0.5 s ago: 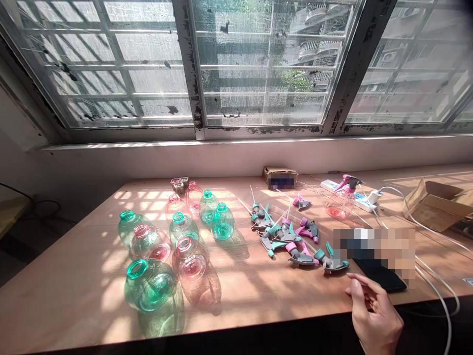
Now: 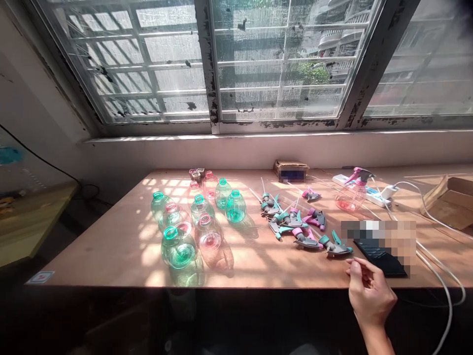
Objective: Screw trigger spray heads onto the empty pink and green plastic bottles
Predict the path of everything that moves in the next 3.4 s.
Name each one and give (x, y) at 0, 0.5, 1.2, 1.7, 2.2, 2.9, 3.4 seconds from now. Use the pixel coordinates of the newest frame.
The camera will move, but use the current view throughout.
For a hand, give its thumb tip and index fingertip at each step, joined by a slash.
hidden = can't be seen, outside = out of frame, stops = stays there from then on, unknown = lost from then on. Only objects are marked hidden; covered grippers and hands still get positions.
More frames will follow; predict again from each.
pink ribbed plastic bottle: (209, 237) (209, 237) (207, 235) (248, 241) (244, 228) (267, 255) hidden
pink and grey trigger spray head: (308, 242) (308, 242) (308, 242) (299, 240) (327, 240) (315, 252) (302, 249)
right hand: (353, 261)/(353, 259) (338, 247)/(341, 248) (295, 235)/(297, 224) (293, 241)/(290, 231) (332, 231)/(328, 234) (317, 237)/(315, 245) (288, 245)/(292, 237)

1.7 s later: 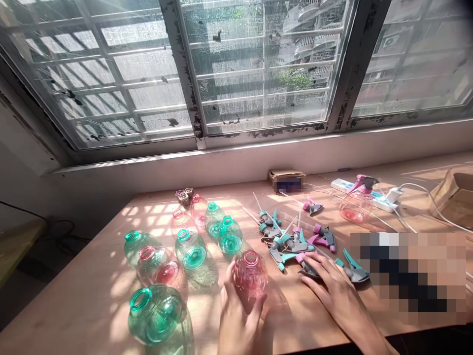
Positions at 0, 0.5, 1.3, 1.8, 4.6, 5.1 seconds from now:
pink ribbed plastic bottle: (250, 277) (244, 261) (275, 298) hidden (265, 290) (266, 289)
pink and grey trigger spray head: (310, 267) (343, 266) (333, 286) (317, 285) (314, 296) (314, 298)
left hand: (256, 289)/(235, 263) (241, 280)/(228, 266) (263, 308)/(248, 267) unknown
right hand: (305, 274)/(299, 259) (350, 260)/(344, 260) (334, 271)/(332, 278) (300, 288)/(303, 272) (297, 298)/(292, 285) (296, 300)/(292, 285)

